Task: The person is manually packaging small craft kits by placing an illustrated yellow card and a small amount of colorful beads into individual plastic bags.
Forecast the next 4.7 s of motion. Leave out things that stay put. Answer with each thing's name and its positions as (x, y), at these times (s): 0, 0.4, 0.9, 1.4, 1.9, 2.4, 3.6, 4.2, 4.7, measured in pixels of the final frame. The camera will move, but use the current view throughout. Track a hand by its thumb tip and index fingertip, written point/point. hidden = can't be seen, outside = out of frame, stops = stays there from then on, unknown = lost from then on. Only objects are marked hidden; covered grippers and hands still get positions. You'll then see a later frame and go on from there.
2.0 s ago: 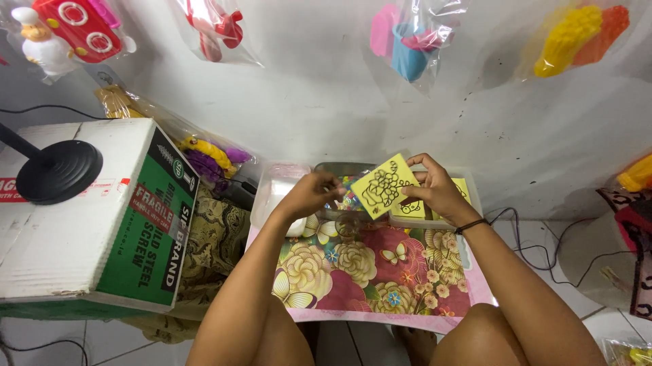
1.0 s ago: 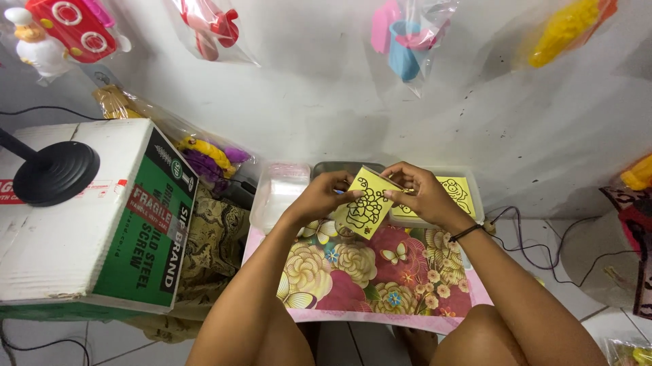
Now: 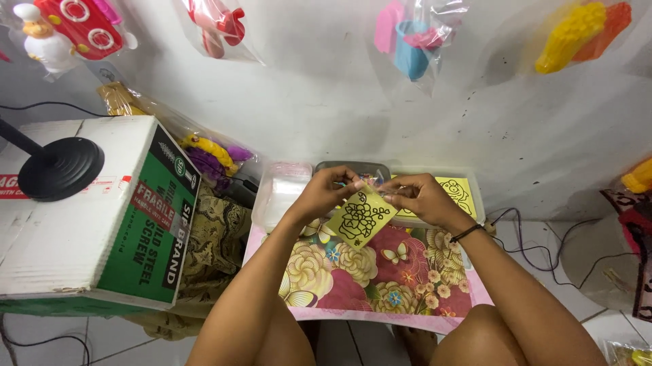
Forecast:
yellow illustrated card: (361, 216) (357, 202) (323, 184) (326, 189) (328, 192) (331, 195) (355, 224) (357, 223) (367, 226)
clear plastic bag: (363, 209) (361, 198) (331, 181) (334, 184) (336, 188) (339, 191) (363, 217) (366, 217) (376, 222)
strip of colorful beads: hidden hidden hidden hidden hidden hidden (368, 196) (367, 202) (370, 210)
left hand: (360, 187)/(359, 184) (353, 195)/(357, 172) (316, 180)/(320, 161) (320, 183)/(326, 165) (321, 190)/(328, 167) (324, 192)/(333, 168) (354, 212)/(356, 197) (356, 215)/(359, 208) (360, 216)/(359, 197)
right hand: (390, 200)/(384, 189) (384, 186)/(379, 188) (385, 200)/(375, 191) (361, 209)/(376, 219) (372, 209)/(378, 209) (389, 191)/(386, 184) (389, 193)/(389, 184) (382, 204)/(391, 195) (378, 210)/(380, 196)

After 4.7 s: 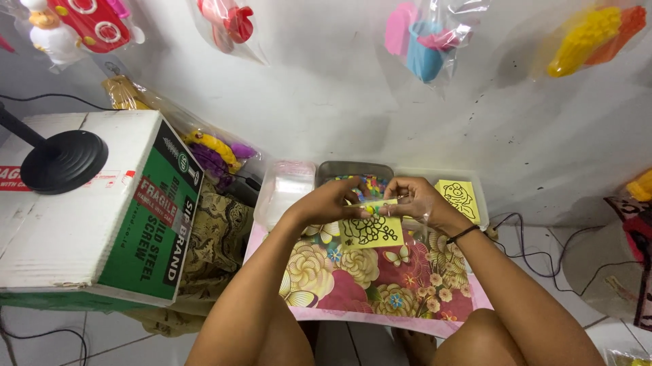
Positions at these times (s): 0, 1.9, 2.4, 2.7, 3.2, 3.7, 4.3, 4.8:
yellow illustrated card: (371, 227) (382, 209) (381, 210) (387, 213) (383, 225) (360, 195) (341, 190) (342, 191)
clear plastic bag: (380, 223) (391, 208) (390, 209) (395, 211) (392, 220) (370, 194) (351, 189) (351, 190)
strip of colorful beads: (374, 210) (371, 193) (369, 193) (373, 196) (379, 197) (352, 183) (334, 180) (335, 182)
right hand: (382, 210)/(384, 197) (389, 195)/(393, 195) (389, 194)/(393, 195) (391, 197)/(394, 198) (388, 205)/(390, 203) (398, 180)/(394, 184) (362, 242)/(356, 232) (366, 234)/(362, 234)

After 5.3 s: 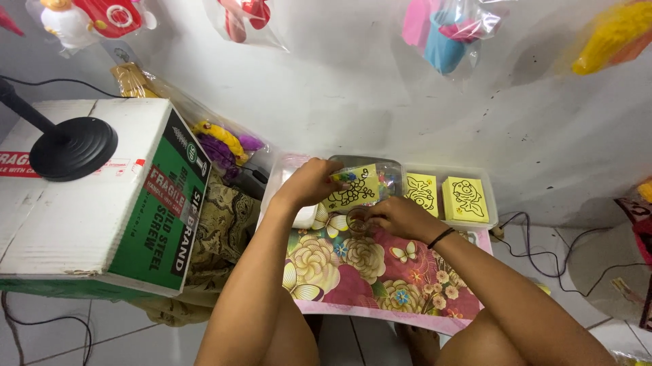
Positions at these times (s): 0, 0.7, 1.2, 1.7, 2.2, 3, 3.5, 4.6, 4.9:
yellow illustrated card: (354, 187) (353, 188) (351, 185) (372, 196) (385, 208) (382, 213) (382, 211) (387, 179) (389, 182)
clear plastic bag: (363, 185) (363, 186) (361, 184) (381, 192) (394, 204) (391, 208) (391, 205) (390, 166) (389, 169)
strip of colorful beads: (346, 177) (346, 178) (342, 176) (359, 182) (375, 192) (375, 203) (373, 202) (375, 182) (379, 185)
left hand: (343, 188)/(342, 175) (343, 189)/(342, 174) (340, 188)/(340, 175) (361, 198)/(359, 190) (375, 204)/(375, 194) (378, 222)/(379, 210) (377, 220)/(379, 208) (382, 183)/(379, 179) (384, 191)/(382, 176)
right hand: (373, 222)/(370, 222) (373, 219)/(370, 218) (420, 179)/(413, 177) (421, 178)/(413, 172) (408, 200)/(404, 192) (406, 207)/(404, 201) (413, 198)/(410, 189) (410, 182)/(436, 126) (410, 184)/(433, 125)

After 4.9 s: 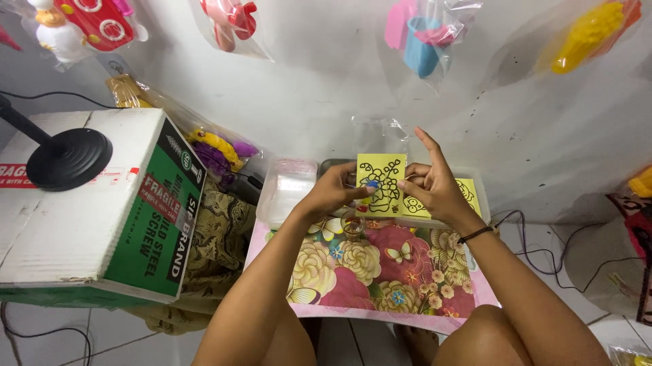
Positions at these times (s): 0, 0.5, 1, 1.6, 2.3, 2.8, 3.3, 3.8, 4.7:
yellow illustrated card: (380, 184) (386, 189) (379, 184) (379, 190) (382, 185) (381, 191) (378, 198) (384, 196) (557, 244)
clear plastic bag: (380, 171) (386, 178) (379, 172) (379, 186) (382, 185) (381, 191) (378, 198) (384, 196) (557, 244)
strip of colorful beads: (371, 187) (376, 193) (370, 189) (368, 195) (372, 188) (370, 196) (368, 201) (375, 200) (534, 245)
left hand: (375, 192)/(373, 178) (376, 201)/(376, 185) (373, 186)/(370, 174) (354, 164)/(356, 166) (354, 170)/(361, 162) (357, 172)/(358, 176) (356, 180)/(354, 182) (356, 177)/(353, 190) (337, 195)/(334, 191)
right hand: (401, 185)/(420, 128) (396, 184)/(413, 129) (396, 189)/(413, 124) (404, 179)/(419, 130) (408, 176)/(405, 163) (405, 176)/(402, 171) (397, 187)/(401, 151) (402, 184)/(412, 143) (566, 231)/(583, 207)

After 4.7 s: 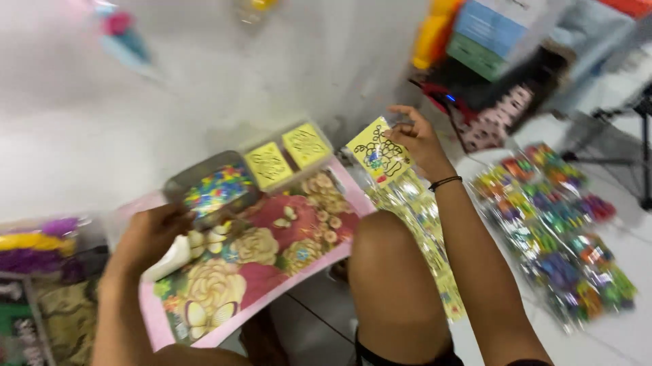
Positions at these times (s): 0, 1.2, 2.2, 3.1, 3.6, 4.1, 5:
yellow illustrated card: (379, 153) (455, 260) (478, 279) (478, 279) (478, 279) hidden hidden
clear plastic bag: (379, 153) (455, 260) (478, 279) (478, 279) (478, 279) hidden hidden
strip of colorful beads: (374, 161) (447, 261) hidden hidden hidden hidden hidden
left hand: (188, 223)/(187, 220) (145, 245)/(148, 242) (164, 244)/(164, 246) (159, 239)/(167, 235) (177, 226)/(173, 223) (163, 244)/(165, 239) (178, 265)/(182, 240)
right hand: (385, 136)/(387, 110) (457, 250)/(463, 247) (428, 247)/(431, 234) (438, 241)/(438, 224) (396, 171)/(387, 161) (262, 252)/(251, 242) (271, 253)/(271, 243)

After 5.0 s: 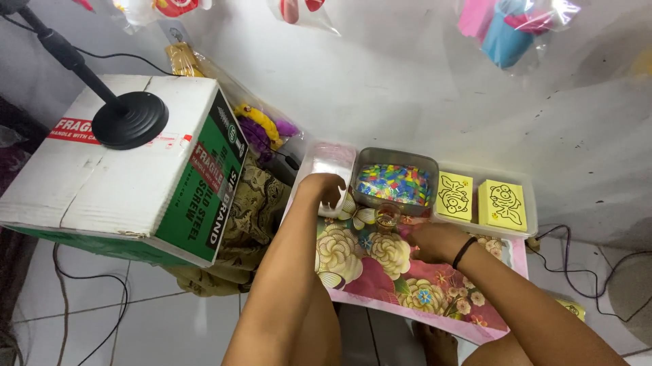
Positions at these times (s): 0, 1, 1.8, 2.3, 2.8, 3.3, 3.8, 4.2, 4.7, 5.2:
clear plastic bag: (332, 201) (393, 221) (409, 213) (420, 180) (414, 218) (406, 221) (412, 215) (406, 221) (408, 215) (402, 219)
left hand: (331, 203)/(342, 186) (392, 206)/(440, 160) (402, 191)/(442, 145) (377, 166)/(384, 125) (405, 210)/(411, 192) (399, 209)/(389, 208) (398, 202)/(385, 202) (407, 214)/(398, 214) (405, 196)/(389, 209) (404, 193)/(385, 212)
right hand: (413, 257)/(415, 248) (414, 207)/(416, 202) (423, 228)/(426, 203) (464, 182)/(463, 179) (440, 206)/(437, 200) (446, 197)/(443, 197) (451, 194)/(451, 181) (429, 219)/(422, 212) (425, 227)/(420, 187) (427, 231)/(429, 213)

